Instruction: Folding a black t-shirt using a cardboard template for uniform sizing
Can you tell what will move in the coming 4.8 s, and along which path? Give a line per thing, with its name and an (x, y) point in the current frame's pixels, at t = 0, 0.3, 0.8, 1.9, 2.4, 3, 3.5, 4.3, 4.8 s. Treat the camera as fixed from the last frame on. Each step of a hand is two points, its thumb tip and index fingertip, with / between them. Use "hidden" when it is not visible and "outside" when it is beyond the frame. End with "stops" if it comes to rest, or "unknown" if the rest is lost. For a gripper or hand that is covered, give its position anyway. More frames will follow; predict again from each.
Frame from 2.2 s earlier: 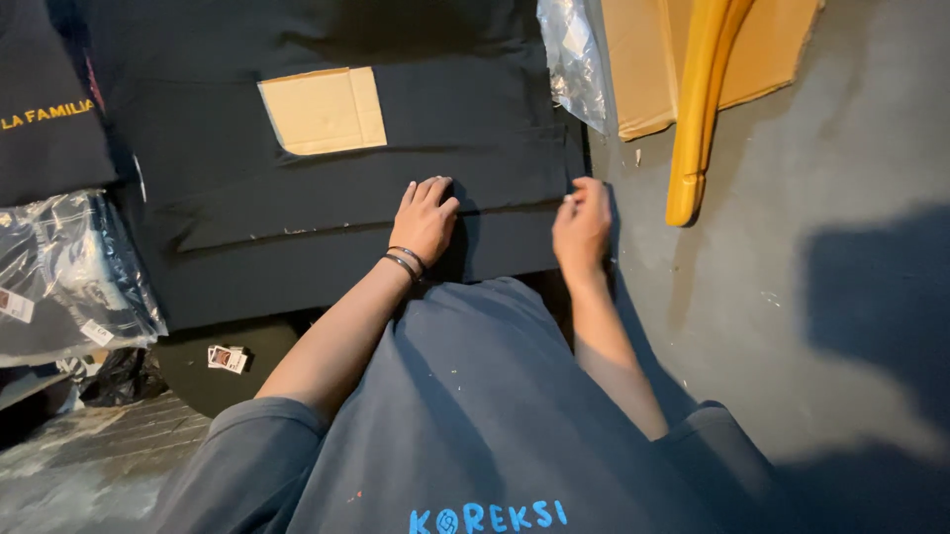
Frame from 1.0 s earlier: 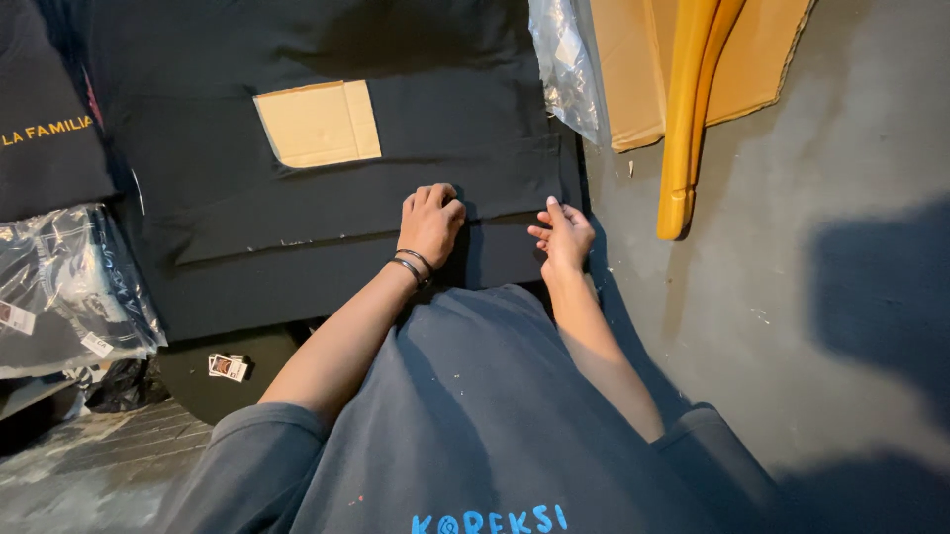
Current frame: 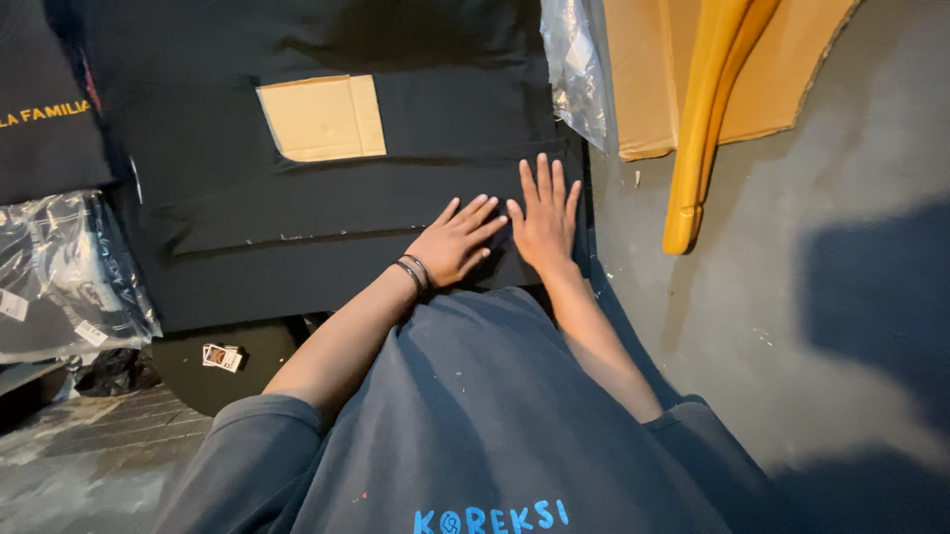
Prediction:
black t-shirt with pink print: (349, 116) (347, 117) (326, 120) (314, 105) (259, 103) (303, 119) (260, 125) (289, 117) (313, 120)
left hand: (488, 251)/(506, 219) (397, 202)/(382, 163) (208, 219)/(162, 194) (149, 97)/(144, 84) (111, 189)/(133, 201) (153, 166)/(129, 150) (175, 192)/(142, 163) (213, 206)/(173, 160) (268, 195)/(234, 151)
right hand: (510, 201)/(522, 162) (504, 194)/(517, 150) (507, 186)/(518, 146) (249, 97)/(254, 89) (276, 195)/(257, 185) (283, 165)/(270, 158) (215, 196)/(194, 162) (277, 197)/(271, 156) (298, 219)/(287, 181)

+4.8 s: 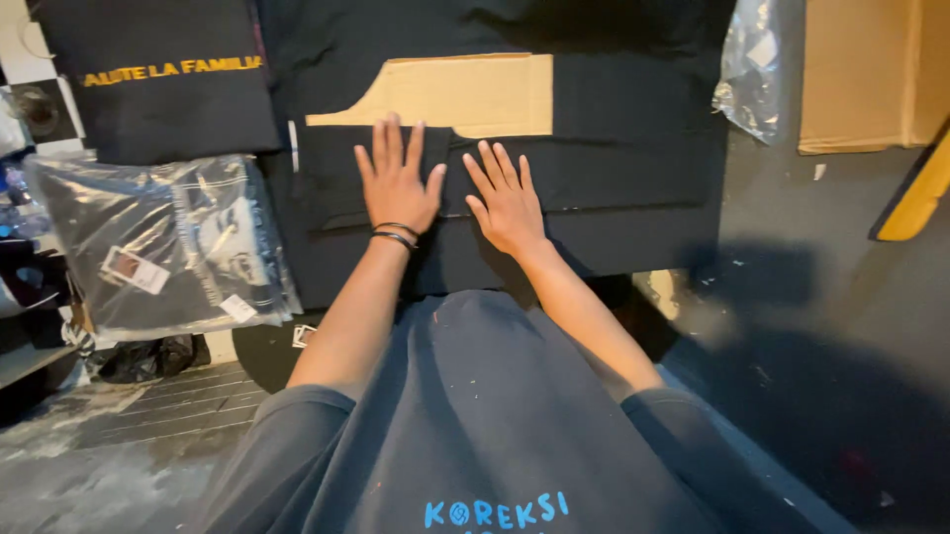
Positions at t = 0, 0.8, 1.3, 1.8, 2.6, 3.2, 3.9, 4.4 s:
black t-shirt with pink print: (508, 96) (522, 97) (515, 100) (525, 98) (539, 93) (513, 90) (507, 73) (503, 73)
left hand: (444, 171)/(420, 123) (454, 164)/(429, 122) (588, 214)/(591, 196) (588, 208)/(585, 203) (569, 165)/(549, 120) (554, 165)/(537, 123) (366, 19)/outside outside
right hand: (466, 197)/(465, 157) (669, 155)/(685, 115) (617, 217)/(630, 187) (715, 194)/(708, 189) (648, 159)/(686, 118) (650, 158)/(690, 111) outside outside

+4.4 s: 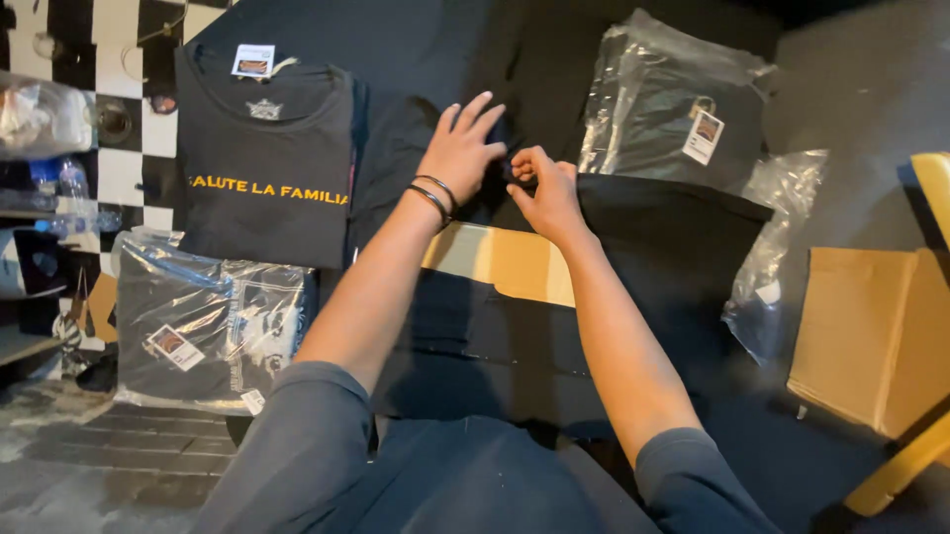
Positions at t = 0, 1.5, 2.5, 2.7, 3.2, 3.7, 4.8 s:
black t-shirt with pink print: (549, 267) (551, 295) (532, 297) (526, 293) (527, 295) (528, 288) (549, 298)
left hand: (485, 163)/(498, 157) (360, 323)/(362, 306) (386, 232)/(372, 235) (377, 256)/(363, 256) (367, 207)/(365, 216) (371, 196)/(361, 197) (517, 270)/(503, 226)
right hand: (509, 189)/(516, 168) (695, 330)/(697, 315) (692, 342)/(694, 331) (694, 340)/(694, 331) (694, 347)/(693, 333) (648, 271)/(654, 258) (683, 303)/(706, 280)

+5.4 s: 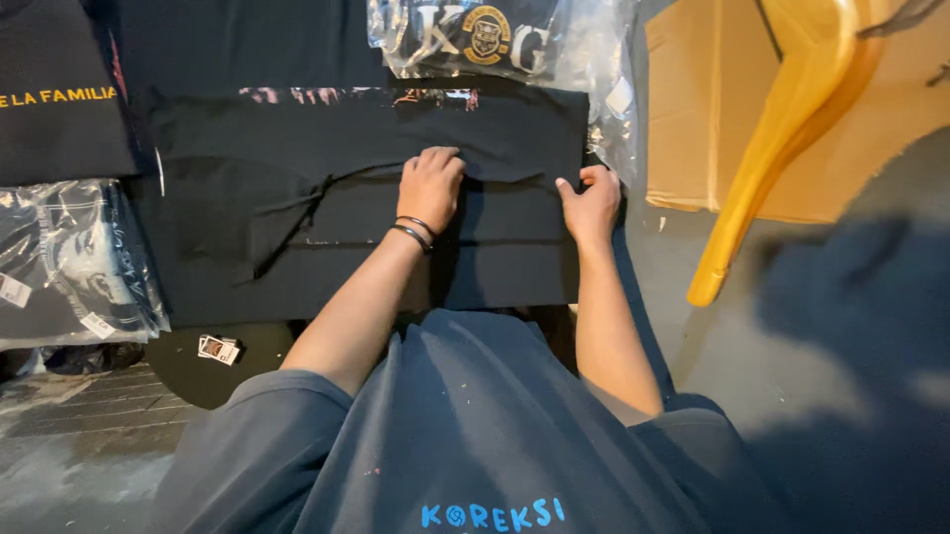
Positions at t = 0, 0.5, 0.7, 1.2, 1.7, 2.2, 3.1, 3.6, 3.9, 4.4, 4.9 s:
black t-shirt with pink print: (371, 166) (375, 164) (375, 167) (375, 168) (374, 168) (362, 176) (324, 194) (329, 186) (339, 179) (332, 180) (331, 176)
left hand: (461, 176)/(461, 171) (463, 188)/(459, 181) (467, 197)/(472, 168) (464, 205)/(476, 169) (477, 222)/(474, 173) (304, 239)/(279, 210) (210, 266)/(212, 254) (183, 219)/(188, 213) (169, 140)/(159, 128) (156, 156)/(149, 150) (101, 110)/(110, 108)
right hand: (560, 184)/(580, 177) (575, 186)/(586, 185) (562, 162)/(571, 151) (579, 90)/(588, 93) (517, 154)/(535, 106) (507, 174)/(523, 131) (296, 258)/(286, 255) (306, 229)/(292, 219) (293, 140)/(311, 127) (294, 183)/(305, 172) (302, 182)/(310, 171)

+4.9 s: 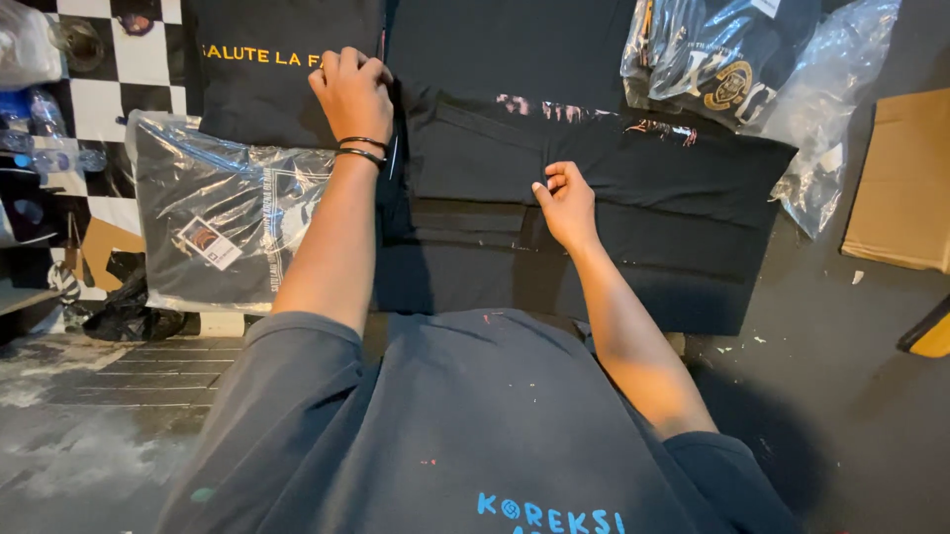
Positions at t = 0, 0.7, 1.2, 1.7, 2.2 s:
black t-shirt with pink print: (582, 185) (569, 173) (580, 178) (591, 180) (605, 179)
left hand: (372, 84)/(385, 84) (464, 117)/(452, 78) (502, 143)/(484, 83) (520, 151)/(500, 96) (558, 134)/(537, 89)
right hand: (536, 185)/(545, 176) (536, 143)/(555, 106) (544, 139)/(567, 99) (718, 199)/(748, 170) (735, 164)/(765, 135)

